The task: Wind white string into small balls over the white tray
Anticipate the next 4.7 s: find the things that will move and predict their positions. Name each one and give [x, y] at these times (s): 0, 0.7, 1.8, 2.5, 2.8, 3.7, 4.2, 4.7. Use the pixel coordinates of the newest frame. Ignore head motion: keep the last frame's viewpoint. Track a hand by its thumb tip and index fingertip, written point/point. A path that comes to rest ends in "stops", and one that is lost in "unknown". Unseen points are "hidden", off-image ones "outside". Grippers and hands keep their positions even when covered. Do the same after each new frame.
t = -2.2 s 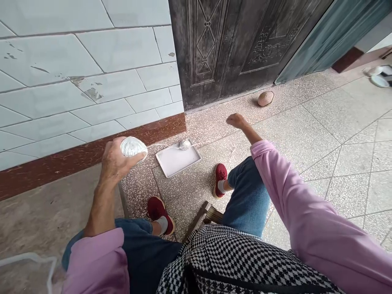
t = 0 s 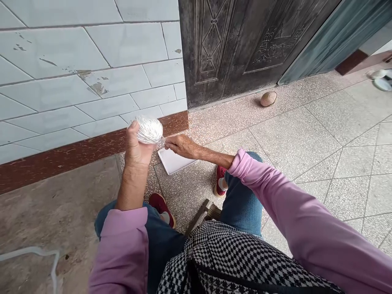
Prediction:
large white string ball: [149, 130] [168, 137] [158, 132] [155, 134] [179, 142] [183, 143] [150, 128] [158, 132]
left hand: [141, 119]/[144, 120] [170, 132]/[166, 125] [142, 123]/[154, 123] [158, 126]/[146, 126] [168, 130]/[175, 134] [181, 148]/[181, 130] [140, 122]/[147, 119] [160, 129]/[151, 124]
right hand: [167, 145]/[170, 150] [168, 129]/[178, 132] [164, 125]/[174, 130] [162, 141]/[172, 146] [168, 124]/[180, 129] [166, 117]/[182, 120] [164, 139]/[169, 145] [163, 134]/[176, 139]

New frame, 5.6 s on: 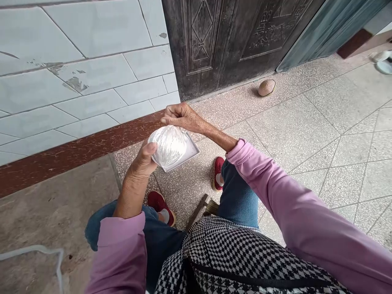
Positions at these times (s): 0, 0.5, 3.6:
large white string ball: [168, 146] [145, 132] [101, 146]
left hand: [153, 139]/[171, 126] [120, 122]/[140, 122] [79, 134]/[95, 134]
right hand: [151, 119]/[172, 120] [162, 127]/[167, 133] [159, 209]/[155, 209]

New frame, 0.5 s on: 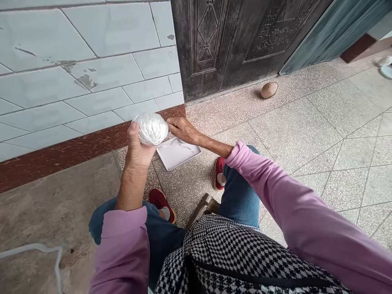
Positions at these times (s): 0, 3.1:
large white string ball: [151, 129] [107, 141]
left hand: [128, 118]/[146, 119] [89, 129]/[103, 130]
right hand: [166, 125]/[171, 131] [161, 204]/[158, 204]

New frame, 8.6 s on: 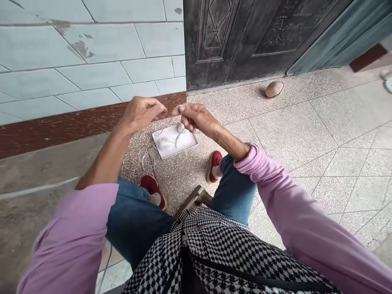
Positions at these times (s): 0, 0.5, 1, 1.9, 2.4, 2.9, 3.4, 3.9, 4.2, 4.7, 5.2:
loose length of white string: [176, 112] [178, 114] [159, 124] [146, 120] [148, 115] [152, 118] [137, 112] [143, 109] [167, 130] [155, 120] [144, 119]
left hand: [163, 108]/[166, 113] [176, 121]/[175, 123] [166, 116]/[164, 116] [145, 98]/[147, 108] [148, 99]/[154, 107] [151, 106]/[155, 111] [137, 101]/[130, 90] [156, 115]/[141, 95] [174, 132]/[176, 115] [161, 124]/[162, 103] [155, 121]/[144, 101]
right hand: [170, 102]/[172, 115] [178, 94]/[178, 101] [166, 115]/[168, 119] [165, 121]/[166, 125] [159, 116]/[163, 118] [163, 105]/[162, 109] [157, 123]/[156, 128] [152, 124]/[159, 131] [161, 110]/[168, 110] [158, 110]/[164, 114] unknown

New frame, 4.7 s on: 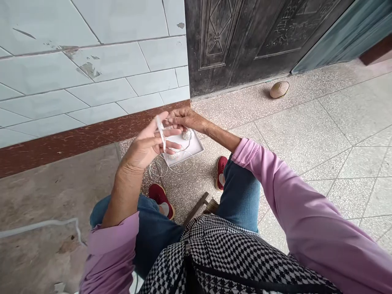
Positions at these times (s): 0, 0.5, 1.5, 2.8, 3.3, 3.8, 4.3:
loose length of white string: [161, 132] [150, 130] [138, 125] [162, 136] [142, 127] [159, 137] [153, 129]
left hand: [168, 137]/[168, 114] [161, 132]/[149, 112] [151, 130]/[137, 107] [169, 141]/[166, 120] [146, 131]/[139, 103] [170, 140]/[166, 122] [160, 133]/[156, 108]

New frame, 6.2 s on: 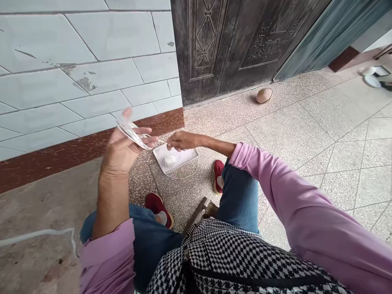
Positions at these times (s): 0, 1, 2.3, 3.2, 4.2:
loose length of white string: [132, 133] [134, 136] [143, 139] [140, 142] [159, 153]
left hand: [141, 132]/[130, 110] [142, 134]/[133, 113] [153, 139]/[142, 121] [152, 141]/[141, 124] [167, 160]/[167, 147]
right hand: [168, 146]/[171, 151] [171, 151]/[175, 155] [153, 162]/[160, 166] [160, 181]/[164, 184] [165, 154]/[171, 159]

